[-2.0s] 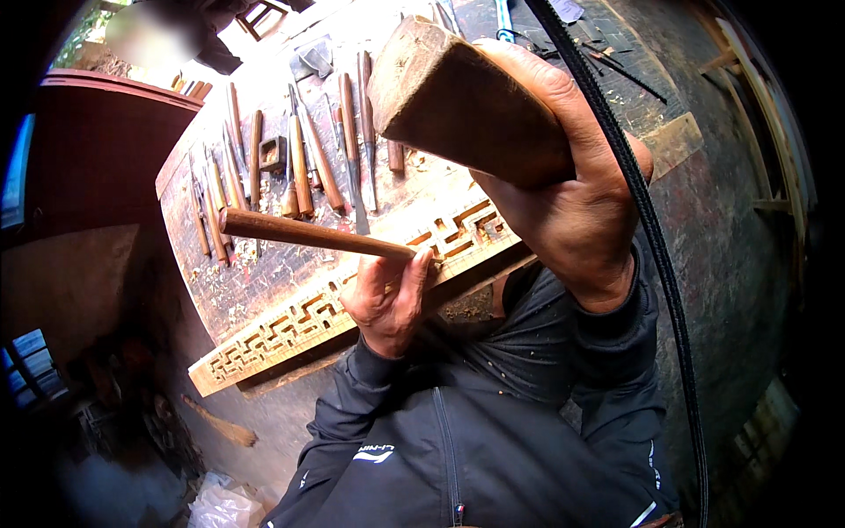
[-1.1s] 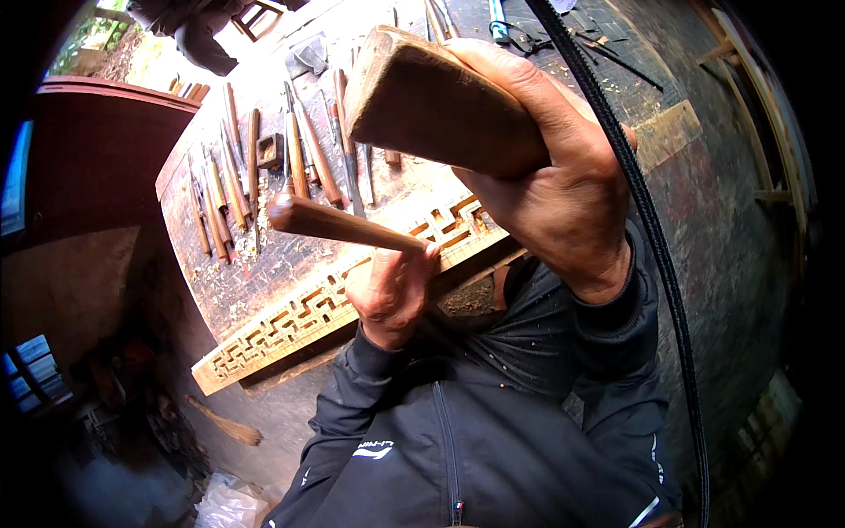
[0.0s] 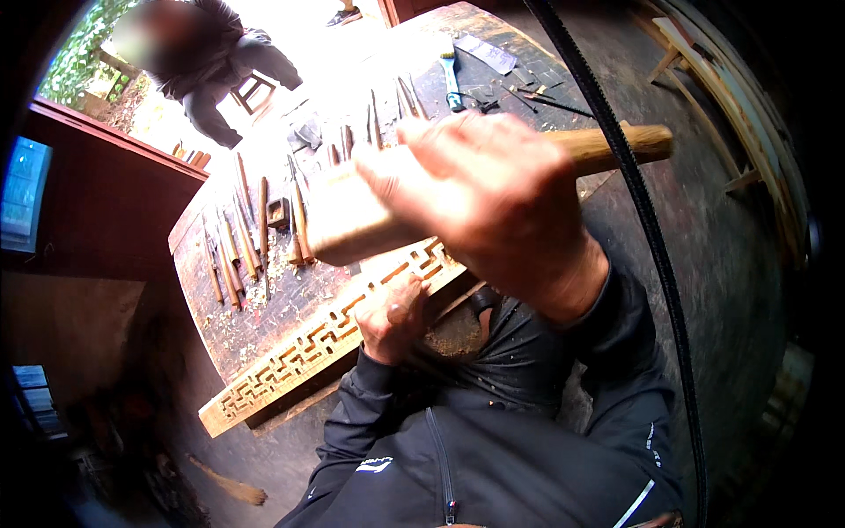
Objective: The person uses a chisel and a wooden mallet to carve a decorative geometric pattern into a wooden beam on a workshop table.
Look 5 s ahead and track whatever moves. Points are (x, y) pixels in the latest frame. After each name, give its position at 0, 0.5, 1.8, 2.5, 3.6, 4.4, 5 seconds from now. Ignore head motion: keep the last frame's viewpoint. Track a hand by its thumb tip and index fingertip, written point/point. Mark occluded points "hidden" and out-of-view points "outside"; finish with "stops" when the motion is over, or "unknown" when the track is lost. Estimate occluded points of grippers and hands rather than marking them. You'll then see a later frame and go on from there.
long wooden-handled chisel: (359, 275) (318, 275) (348, 261) (343, 263) (326, 261) (342, 275) (362, 271)
wooden mallet: (436, 191) (414, 173) (391, 185) (379, 176) (392, 195) (367, 219) (397, 190)
left hand: (420, 286)/(416, 283) (388, 284)/(381, 267) (398, 283)/(396, 270) (404, 292)/(400, 279) (391, 283)/(392, 273) (408, 290)/(404, 283) (412, 287)/(405, 279)
right hand: (413, 203)/(374, 162) (428, 192)/(419, 127) (405, 188)/(383, 124) (371, 164)/(350, 109) (410, 188)/(389, 136) (390, 183)/(367, 126) (409, 172)/(391, 142)

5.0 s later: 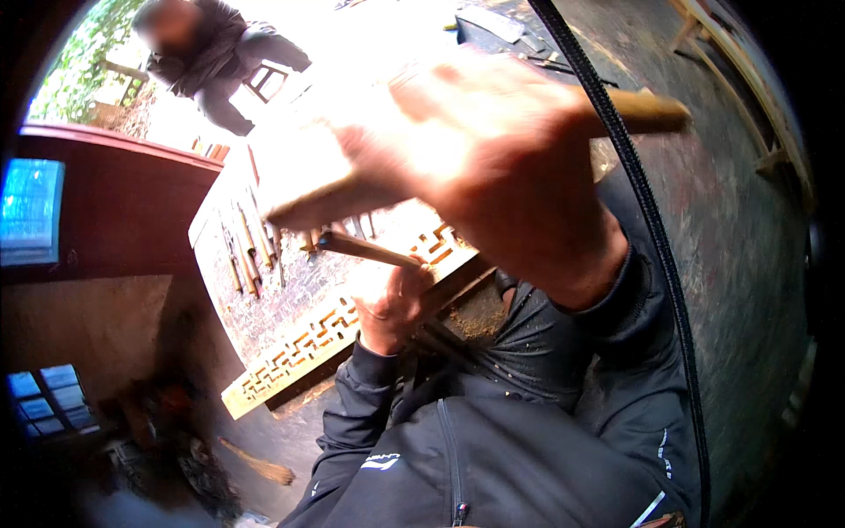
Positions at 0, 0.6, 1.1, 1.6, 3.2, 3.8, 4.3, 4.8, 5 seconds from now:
long wooden-handled chisel: (372, 252) (245, 303) (227, 226) (240, 200) (303, 327) (303, 327) (305, 336) stops
wooden mallet: (376, 172) (484, 175) (478, 194) stops
left hand: (425, 269)/(417, 260) (290, 286)/(287, 280) (272, 210)/(274, 211) (277, 196)/(273, 194) (366, 304)/(351, 294) stops
right hand: (391, 150)/(364, 119) (481, 187)/(468, 145) (482, 207)/(463, 165) (482, 209)/(467, 162) (476, 205)/(465, 168) (481, 210)/(468, 162) (482, 201)/(464, 167) stops

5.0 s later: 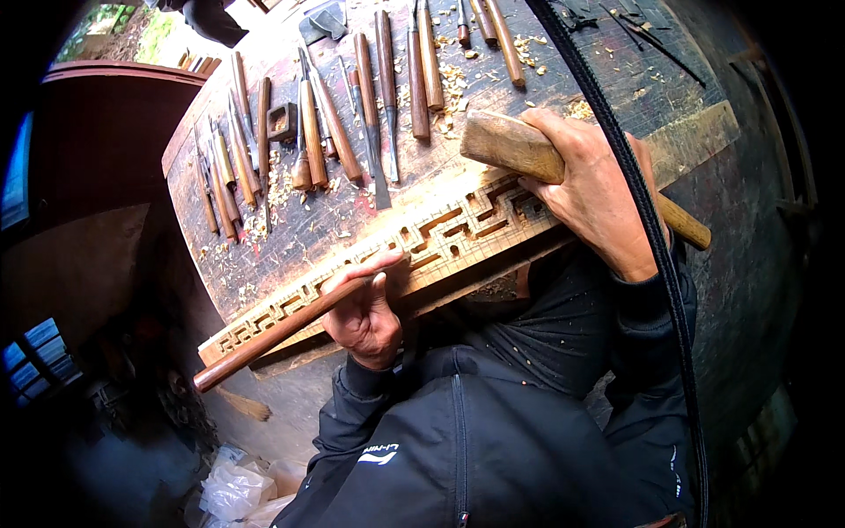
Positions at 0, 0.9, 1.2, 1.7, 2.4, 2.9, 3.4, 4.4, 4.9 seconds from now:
long wooden-handled chisel: (301, 318) (296, 245) (283, 248) (304, 244) (287, 274) (287, 272) (284, 260) (298, 264) (276, 256)
wooden mallet: (544, 158) (231, 137) (128, 315) (62, 280) (279, 183) (288, 201) (281, 209) (196, 327) (446, 68)
left hand: (376, 276)/(361, 266) (380, 252)/(375, 239) (374, 253)/(373, 235) (383, 254)/(379, 234) (371, 255)/(359, 248) (374, 254)/(366, 245) (383, 252)/(369, 241) (386, 253)/(379, 245) (373, 238)/(358, 229)
right hand: (549, 163)/(539, 122) (390, 113)/(303, 44) (219, 137)/(84, 116) (304, 153)/(157, 105) (316, 182)/(217, 149) (313, 210)/(233, 187) (315, 228)/(243, 207) (256, 216)/(158, 175) (474, 92)/outside

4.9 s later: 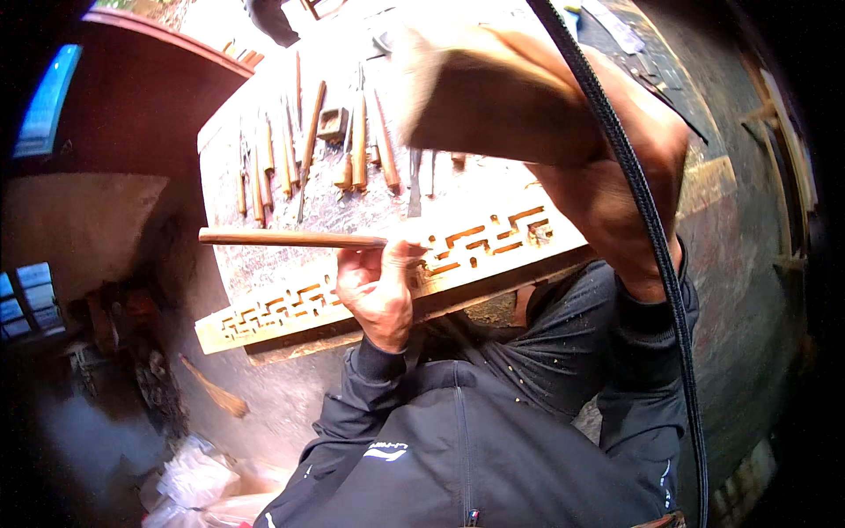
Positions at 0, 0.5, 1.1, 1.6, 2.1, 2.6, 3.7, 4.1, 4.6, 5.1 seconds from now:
long wooden-handled chisel: (312, 240) (333, 278) (338, 278) (348, 288) hidden hidden (348, 233) (362, 223) (369, 219) (388, 216)
wooden mallet: (508, 106) (515, 112) (510, 122) (468, 167) (258, 289) (286, 262) (395, 151) (395, 153) (389, 147) (394, 136)
left hand: (403, 240)/(391, 231) (437, 262)/(420, 252) (433, 263)/(419, 251) (435, 264)/(424, 257) (443, 266)/(427, 246) (446, 259)/(446, 242) (433, 248)/(423, 236) (433, 245)/(424, 233) (434, 241)/(427, 232) (444, 242)/(435, 236)
right hand: (520, 127)/(513, 43) (517, 146)/(510, 65) (507, 152)/(491, 78) (496, 171)/(464, 105) (293, 225)/(304, 202) (363, 202)/(285, 144) (440, 137)/(358, 75) (439, 138)/(363, 76) (435, 142)/(361, 82) (444, 135)/(373, 74)

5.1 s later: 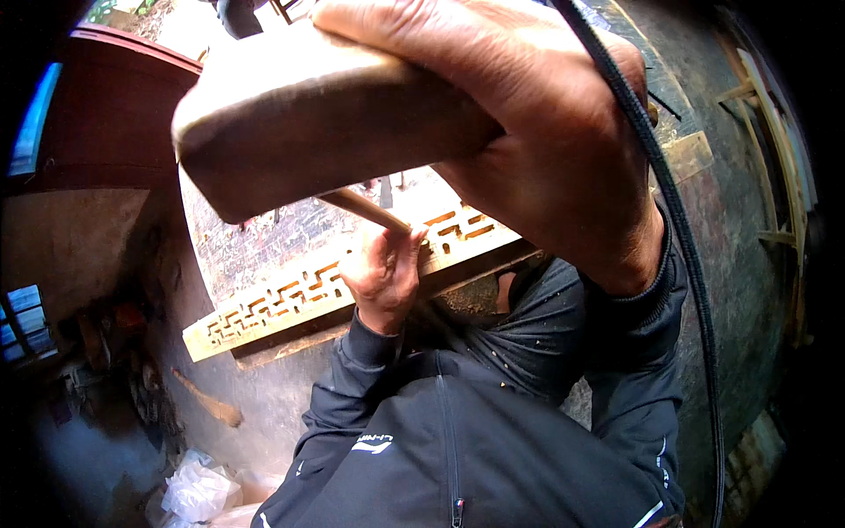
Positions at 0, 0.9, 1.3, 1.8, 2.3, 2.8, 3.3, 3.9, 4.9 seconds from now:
long wooden-handled chisel: (359, 207) (423, 192) (308, 223) (323, 259) (327, 262) (332, 247) (332, 241) (423, 227) (313, 228)
wooden mallet: (343, 119) (462, 52) (466, 91) (475, 114) (463, 120) (440, 140) (432, 147) (433, 171) (485, 120)
left hand: (415, 229)/(406, 224) (434, 229)/(423, 225) (397, 225)/(390, 217) (405, 243)/(395, 233) (411, 245)/(401, 240) (409, 240)/(399, 231) (410, 238)/(399, 228) (425, 240)/(422, 219) (398, 229)/(384, 217)
right hand: (394, 117)/(318, 64) (497, 46)/outside (480, 111)/(458, 18) (481, 137)/(479, 52) (470, 147)/(459, 67) (461, 156)/(434, 78) (448, 159)/(427, 81) (451, 178)/(428, 73) (480, 139)/(496, 58)

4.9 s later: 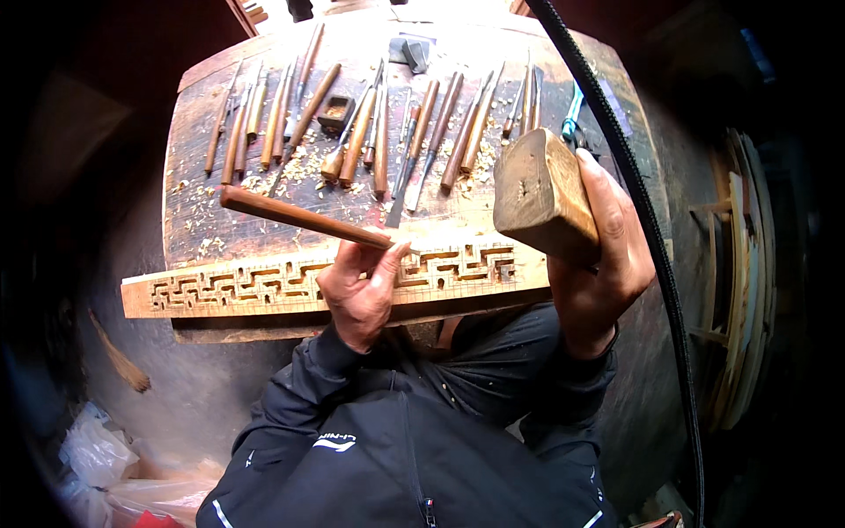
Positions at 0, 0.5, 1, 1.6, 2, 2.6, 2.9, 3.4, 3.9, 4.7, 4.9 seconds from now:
long wooden-handled chisel: (314, 222) (311, 267) (313, 262) (315, 263) (315, 255) (336, 218) (338, 212) (341, 203) (332, 226) (364, 223) (361, 220)
wooden mallet: (552, 201) (533, 196) (517, 203) (515, 205) (511, 205) (472, 146) (475, 252) (511, 194) (534, 207) (516, 207) (511, 199)
left hand: (399, 250)/(390, 235) (403, 272)/(394, 248) (402, 274)/(397, 258) (400, 273)/(395, 258) (402, 272)/(397, 256) (409, 265)/(405, 245) (396, 269)/(417, 248) (405, 262)/(407, 258) (405, 254)/(403, 242) (399, 256)/(402, 231) (396, 256)/(403, 237)
right hand: (537, 212)/(586, 161) (530, 211)/(567, 154) (538, 218)/(555, 164) (529, 219)/(553, 166) (534, 216)/(550, 167) (501, 168)/(524, 124) (506, 187)/(542, 162) (556, 179)/(585, 144) (560, 200)/(586, 155) (531, 203)/(550, 153) (530, 201)/(539, 144)

